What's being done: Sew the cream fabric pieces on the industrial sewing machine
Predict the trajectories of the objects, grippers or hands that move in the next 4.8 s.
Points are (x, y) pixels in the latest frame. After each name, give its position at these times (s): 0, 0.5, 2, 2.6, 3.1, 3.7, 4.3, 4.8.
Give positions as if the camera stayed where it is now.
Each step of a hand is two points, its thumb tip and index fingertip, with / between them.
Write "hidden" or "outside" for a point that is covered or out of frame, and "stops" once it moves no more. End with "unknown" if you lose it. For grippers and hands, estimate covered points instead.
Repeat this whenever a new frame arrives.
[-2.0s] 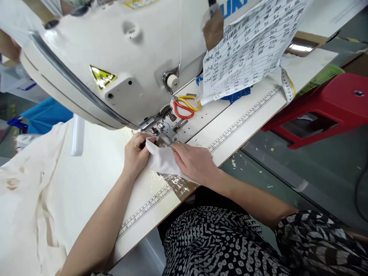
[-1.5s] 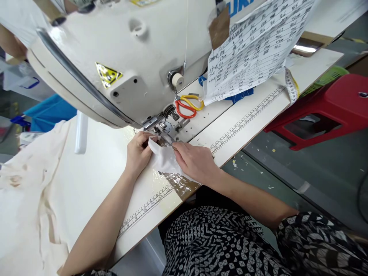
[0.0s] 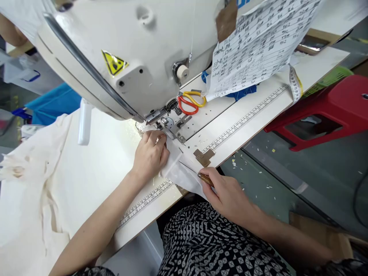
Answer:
wooden-handled awl: (202, 177) (200, 170) (179, 154) (180, 156) (201, 164) (213, 159) (215, 158) (202, 163)
cream fabric piece: (179, 167) (182, 165) (174, 156) (170, 156) (176, 154) (173, 150) (166, 146) (153, 137)
left hand: (164, 144)/(169, 138) (166, 149)/(171, 136) (165, 148)/(166, 135) (167, 151)/(168, 139) (170, 152)/(169, 139) (171, 155)/(173, 140) (172, 154)/(172, 141) (168, 149)/(167, 135)
right hand: (207, 180)/(199, 177) (205, 173)/(197, 172) (183, 157)/(180, 155) (186, 163)/(182, 161) (203, 165)/(199, 166) (213, 162)/(209, 161) (214, 161)/(210, 159) (195, 162)/(187, 158)

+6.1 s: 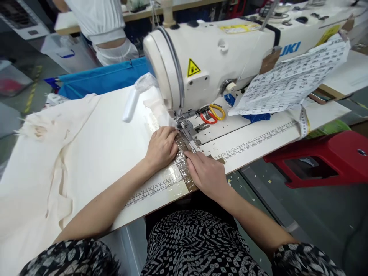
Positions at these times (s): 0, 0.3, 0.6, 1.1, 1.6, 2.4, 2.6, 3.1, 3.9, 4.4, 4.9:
wooden-handled awl: (190, 156) (189, 163) (186, 170) (186, 169) (158, 172) (158, 157) (190, 177) (199, 195) (297, 239) (283, 234) (273, 228)
cream fabric piece: (45, 157) (45, 157) (11, 212) (4, 210) outside (99, 186) (134, 188) (145, 190) (208, 184) (210, 177) (206, 171)
left hand: (174, 140)/(178, 133) (154, 163)/(157, 152) (38, 216)/(37, 213) (25, 225)/(35, 225) (43, 204)/(51, 205) (143, 172)/(146, 174) (133, 151)/(136, 152) (131, 163)/(122, 153) (186, 157)/(181, 138) (187, 152)/(183, 134) (186, 148)/(181, 133)
right hand: (189, 159)/(184, 151) (190, 167)/(184, 156) (186, 172)/(183, 165) (187, 172)/(184, 165) (153, 178)/(151, 177) (147, 165)/(147, 164) (181, 186)/(180, 183) (193, 198)/(185, 202) (280, 234)/(264, 234) (273, 230)/(255, 233) (266, 225)/(249, 228)

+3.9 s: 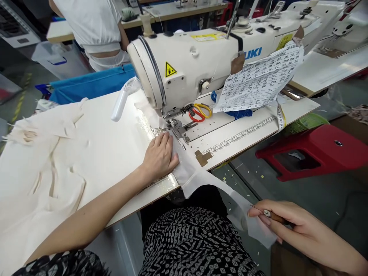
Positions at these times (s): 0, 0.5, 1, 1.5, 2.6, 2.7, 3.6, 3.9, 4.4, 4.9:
wooden-handled awl: (271, 215) (259, 212) (252, 208) (243, 200) (212, 174) (209, 173) (202, 172) (208, 179) (201, 174) (202, 171)
cream fabric piece: (193, 172) (195, 165) (191, 159) (188, 154) (185, 145) (185, 145) (185, 152) (187, 154) (182, 149) (183, 148)
left hand: (176, 153)/(171, 136) (177, 148)/(173, 132) (175, 144)/(171, 131) (176, 145)/(177, 137) (176, 146)/(178, 138) (176, 145)/(177, 137) (171, 140)/(173, 134) (168, 140)/(173, 135) (165, 138)/(172, 131) (171, 144)/(177, 136)
right hand: (258, 213)/(246, 216) (251, 209)/(237, 215) (246, 206)/(232, 211) (238, 198)/(225, 204) (207, 175)/(198, 178) (205, 174)/(196, 176) (192, 171)/(189, 172) (199, 177)/(194, 181) (194, 174)/(190, 180) (193, 170)/(189, 175)

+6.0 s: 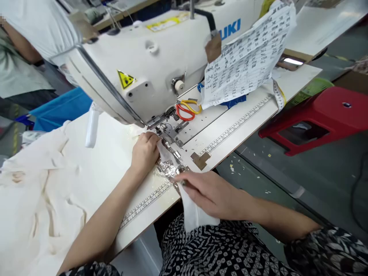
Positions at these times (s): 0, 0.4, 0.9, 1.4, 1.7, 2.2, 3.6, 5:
wooden-handled awl: (184, 182) (178, 150) (174, 148) (174, 148) (174, 148) (218, 187) (205, 175) (184, 157)
cream fabric piece: (187, 192) (172, 155) (168, 153) (165, 153) (165, 154) (189, 165) (189, 180) (178, 170)
left hand: (158, 139)/(160, 140) (158, 140)/(159, 141) (159, 140)/(158, 140) (159, 138)/(156, 141) (159, 140)/(162, 141) (160, 147)/(168, 141) (157, 147)/(167, 137) (157, 149)/(167, 142)
right hand: (183, 184)/(170, 181) (180, 151)/(177, 149) (176, 150)/(172, 148) (176, 150)/(173, 149) (178, 151)/(172, 148) (219, 187)/(211, 192) (199, 177)/(192, 177) (181, 159)/(176, 158)

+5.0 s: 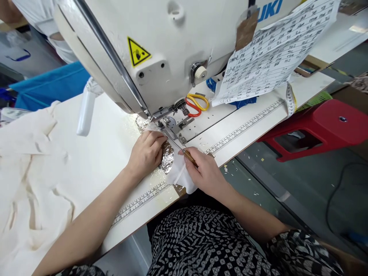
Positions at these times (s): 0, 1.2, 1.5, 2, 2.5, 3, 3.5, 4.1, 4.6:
wooden-handled awl: (188, 156) (183, 149) (179, 144) (177, 144) (176, 143) (177, 143) (177, 143) (177, 143) (198, 173)
cream fabric piece: (179, 169) (166, 156) (166, 154) (165, 154) (164, 155) (165, 154) (164, 154) (166, 156) (182, 169)
left hand: (158, 144)/(170, 138) (156, 136)/(158, 137) (157, 135)/(158, 136) (158, 135)/(158, 136) (158, 134)/(157, 136) (159, 134)/(158, 136) (158, 133)/(156, 135) (156, 139)/(163, 136) (166, 146)/(172, 140)
right hand: (185, 158)/(179, 156) (182, 154)/(179, 146) (181, 147)/(176, 144) (180, 147)/(175, 144) (180, 147)/(174, 141) (180, 147)/(174, 142) (180, 147)/(174, 143) (182, 148)/(175, 142) (205, 178)/(196, 175)

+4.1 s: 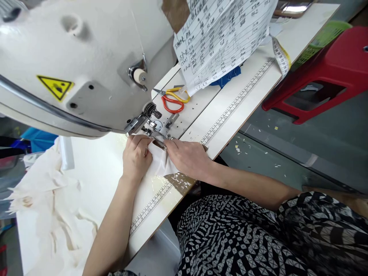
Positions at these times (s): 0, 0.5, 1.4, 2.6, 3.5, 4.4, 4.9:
wooden-handled awl: (168, 146) (195, 170) (187, 163) (168, 155) (195, 165) (204, 153) (203, 157)
cream fabric piece: (160, 161) (179, 169) (177, 165) (168, 162) (173, 158) (163, 150) (159, 149)
left hand: (148, 147)/(153, 142) (158, 151)/(162, 143) (160, 155)/(160, 141) (158, 153)/(158, 140) (163, 156)/(163, 141) (165, 160)/(165, 145) (165, 160)/(162, 144)
right hand: (173, 149)/(167, 145) (202, 173)/(194, 171) (193, 166)/(187, 163) (174, 158)/(170, 155) (198, 168)/(191, 165) (206, 158)/(200, 154) (200, 158)/(192, 147)

